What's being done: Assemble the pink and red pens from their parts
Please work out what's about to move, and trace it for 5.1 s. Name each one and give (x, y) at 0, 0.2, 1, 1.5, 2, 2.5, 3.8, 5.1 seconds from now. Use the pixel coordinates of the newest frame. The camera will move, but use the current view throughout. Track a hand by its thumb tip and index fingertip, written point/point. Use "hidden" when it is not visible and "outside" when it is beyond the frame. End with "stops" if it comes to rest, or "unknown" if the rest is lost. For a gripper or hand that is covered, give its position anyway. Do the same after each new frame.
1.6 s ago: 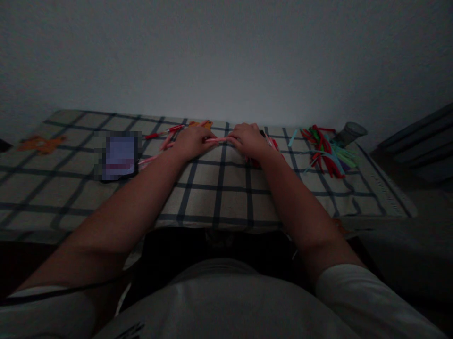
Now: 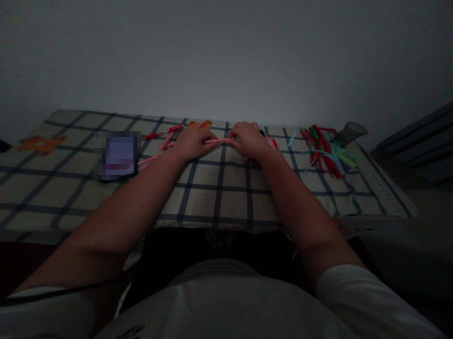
pink pen barrel: (212, 142) (212, 141) (211, 142) (212, 142) (212, 142) (212, 142) (209, 140) (204, 135)
short pink pen end piece: (227, 141) (227, 140) (227, 141) (227, 141) (227, 141) (227, 140) (229, 138) (234, 131)
white pen refill: hidden hidden hidden hidden hidden hidden (218, 140) (213, 129)
left hand: (219, 144)/(216, 142) (219, 144)/(216, 142) (218, 145)/(216, 142) (219, 145)/(216, 141) (219, 144)/(215, 142) (219, 143)/(215, 141) (215, 141)/(214, 140) (209, 134)/(206, 133)
right hand: (222, 139)/(228, 141) (223, 140)/(228, 140) (225, 139)/(228, 142) (224, 141)/(228, 140) (223, 139)/(226, 137) (229, 137)/(228, 141) (228, 136)/(228, 138) (234, 129)/(232, 131)

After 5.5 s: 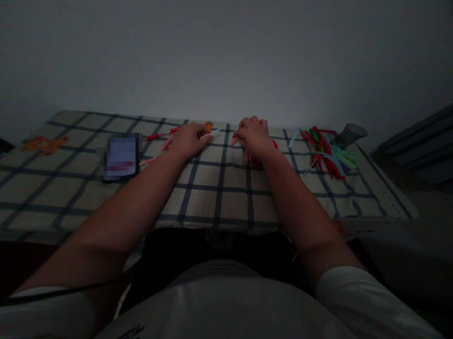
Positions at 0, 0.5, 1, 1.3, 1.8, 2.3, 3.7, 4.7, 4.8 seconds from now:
white pen refill: (215, 132) (216, 136) (217, 136) (217, 136) (216, 136) (219, 140) (223, 131) (234, 125) (232, 130)
left hand: (210, 137)/(207, 136) (209, 138)/(208, 134) (210, 137)/(210, 134) (210, 136)/(209, 133) (210, 138)/(210, 135) (213, 141)/(214, 139) (214, 137)/(216, 135) (213, 135)/(219, 129) (212, 134)/(218, 127)
right hand: (236, 137)/(233, 138) (237, 138)/(234, 140) (234, 137)/(233, 140) (236, 139)/(234, 141) (237, 147)/(234, 151) (228, 138)/(227, 139) (232, 127)/(230, 128) (233, 116)/(231, 126) (231, 120)/(232, 130)

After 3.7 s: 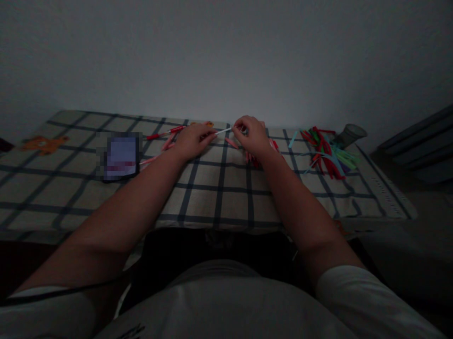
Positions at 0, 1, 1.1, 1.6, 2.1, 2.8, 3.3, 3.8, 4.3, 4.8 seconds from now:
white pen refill: (223, 131) (235, 125) (233, 130) (229, 137) (230, 136) (228, 136) (226, 143) stops
right hand: (232, 127)/(230, 128) (233, 116)/(232, 126) (232, 120)/(232, 130) (228, 140)/(230, 143) (228, 139)/(229, 142) (229, 140)/(227, 136) (233, 144)/(232, 147) (235, 147)/(230, 150) stops

